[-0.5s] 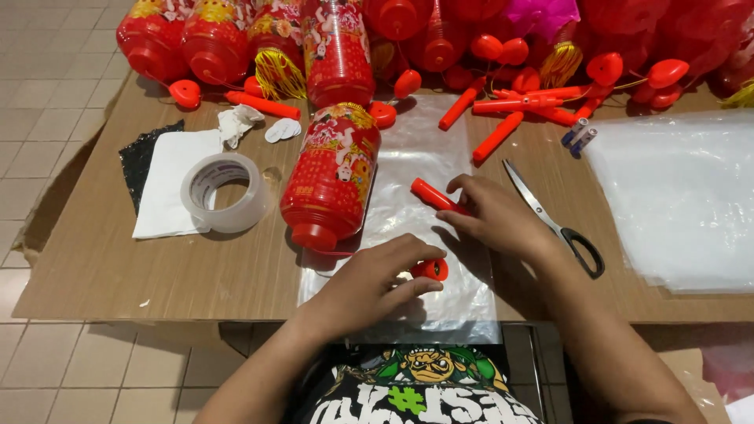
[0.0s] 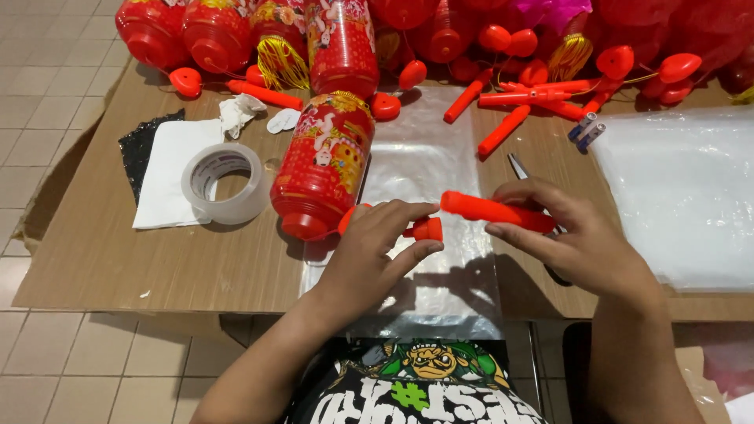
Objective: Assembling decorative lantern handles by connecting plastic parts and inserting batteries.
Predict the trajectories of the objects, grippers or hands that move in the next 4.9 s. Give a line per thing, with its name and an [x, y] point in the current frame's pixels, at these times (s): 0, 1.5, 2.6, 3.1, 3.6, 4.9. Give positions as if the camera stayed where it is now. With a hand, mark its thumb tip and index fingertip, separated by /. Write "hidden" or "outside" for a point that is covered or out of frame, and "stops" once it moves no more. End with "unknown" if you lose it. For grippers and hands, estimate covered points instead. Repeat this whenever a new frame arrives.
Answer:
red plastic handle tube: [497, 212] [492, 235] [496, 243] [485, 238] [496, 252] [466, 213]
red plastic handle top piece: [424, 228] [431, 229] [428, 223] [425, 219] [431, 224] [418, 208]
red printed plastic lantern: [323, 163] [323, 163] [323, 163] [348, 161] [372, 160] [393, 167]
left hand: [437, 246]/[435, 215] [439, 244]/[438, 220] [435, 233]/[434, 216] [436, 231]/[438, 207] [446, 238]/[443, 215] [409, 222]/[411, 196]
right hand: [499, 234]/[493, 203] [498, 254]/[496, 229] [487, 263]/[488, 227] [498, 237]/[480, 232] [518, 236]/[502, 258] [465, 175]/[471, 216]

